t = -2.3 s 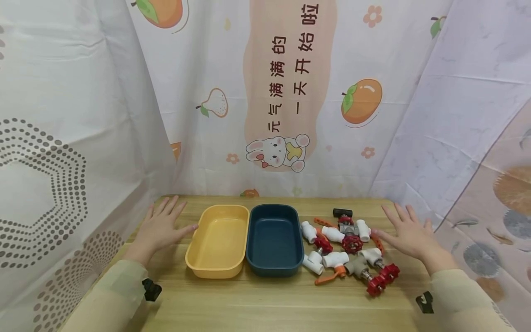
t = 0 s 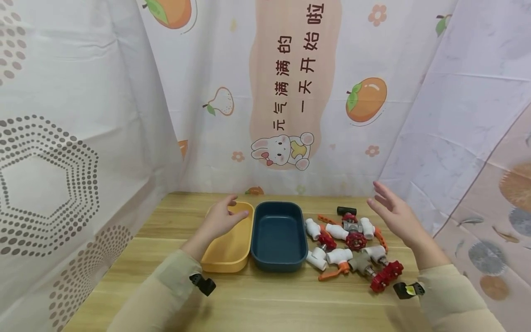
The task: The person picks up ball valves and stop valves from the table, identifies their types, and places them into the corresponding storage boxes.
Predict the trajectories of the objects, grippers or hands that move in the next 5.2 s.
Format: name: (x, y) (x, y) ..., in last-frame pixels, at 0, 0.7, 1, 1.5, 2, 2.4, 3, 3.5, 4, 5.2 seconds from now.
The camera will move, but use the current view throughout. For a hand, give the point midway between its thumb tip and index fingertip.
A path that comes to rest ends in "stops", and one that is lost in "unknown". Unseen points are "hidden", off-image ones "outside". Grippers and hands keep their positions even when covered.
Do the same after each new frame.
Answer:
left hand: (240, 205) (248, 215) (249, 217) (251, 219) (253, 222) (254, 224) (254, 227) stops
right hand: (374, 191) (369, 200) (370, 204) (375, 209) (379, 222) (379, 232) (377, 244) (376, 251) stops

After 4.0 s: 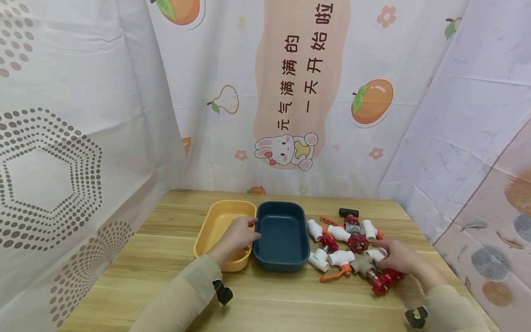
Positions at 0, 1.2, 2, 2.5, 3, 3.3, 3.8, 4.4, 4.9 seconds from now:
white stop valve with red handwheel: (386, 263) (385, 260) (390, 248) (388, 243) (379, 239) (369, 235) (350, 226) (331, 216) (322, 210)
right hand: (376, 258) (378, 255) (381, 241) (379, 234) (370, 231) (362, 227) (342, 219) (325, 208) (314, 204)

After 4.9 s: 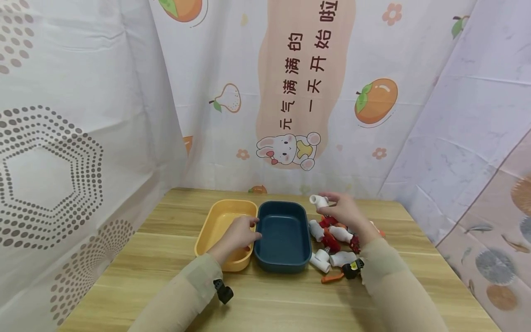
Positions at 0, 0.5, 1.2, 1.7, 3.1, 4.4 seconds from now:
white stop valve with red handwheel: (324, 211) (312, 205) (296, 204) (291, 208) (275, 224) (275, 224)
right hand: (316, 204) (304, 198) (289, 198) (285, 202) (285, 205) (307, 195)

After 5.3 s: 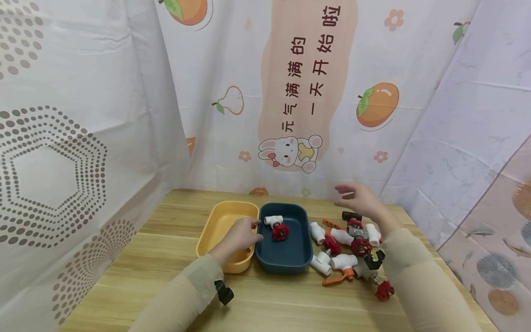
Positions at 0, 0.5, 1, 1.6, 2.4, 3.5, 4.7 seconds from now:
right hand: (334, 196) (345, 198) (355, 200) (360, 209) (366, 227) (373, 255) (364, 271)

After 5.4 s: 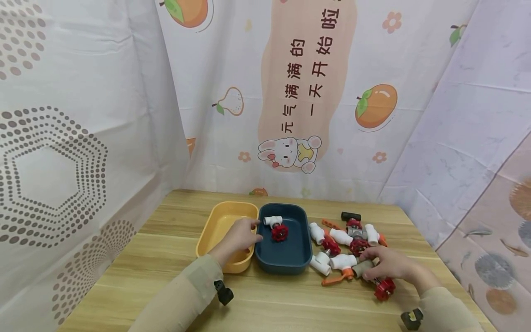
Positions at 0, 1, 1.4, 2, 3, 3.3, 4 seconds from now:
gray-beige stop valve with red handwheel: (373, 278) (377, 273) (377, 264) (378, 259) (366, 250) (358, 246) (340, 234)
right hand: (363, 272) (365, 266) (367, 258) (367, 252) (355, 243) (349, 238) (331, 225)

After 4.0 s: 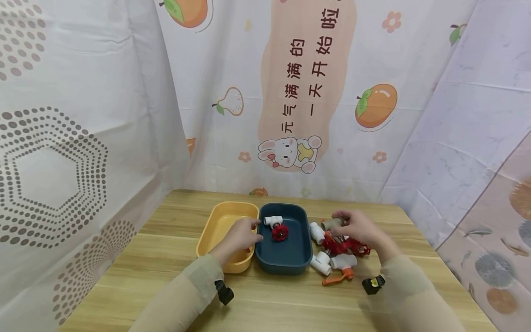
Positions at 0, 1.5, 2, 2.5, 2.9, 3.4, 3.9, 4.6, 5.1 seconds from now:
gray-beige stop valve with red handwheel: (340, 234) (307, 212) (298, 208) (296, 209) (294, 211) (295, 214) (295, 216) (292, 229) (292, 229)
right hand: (331, 225) (302, 202) (295, 199) (292, 202) (291, 205) (291, 206) (290, 208) (293, 206) (294, 203)

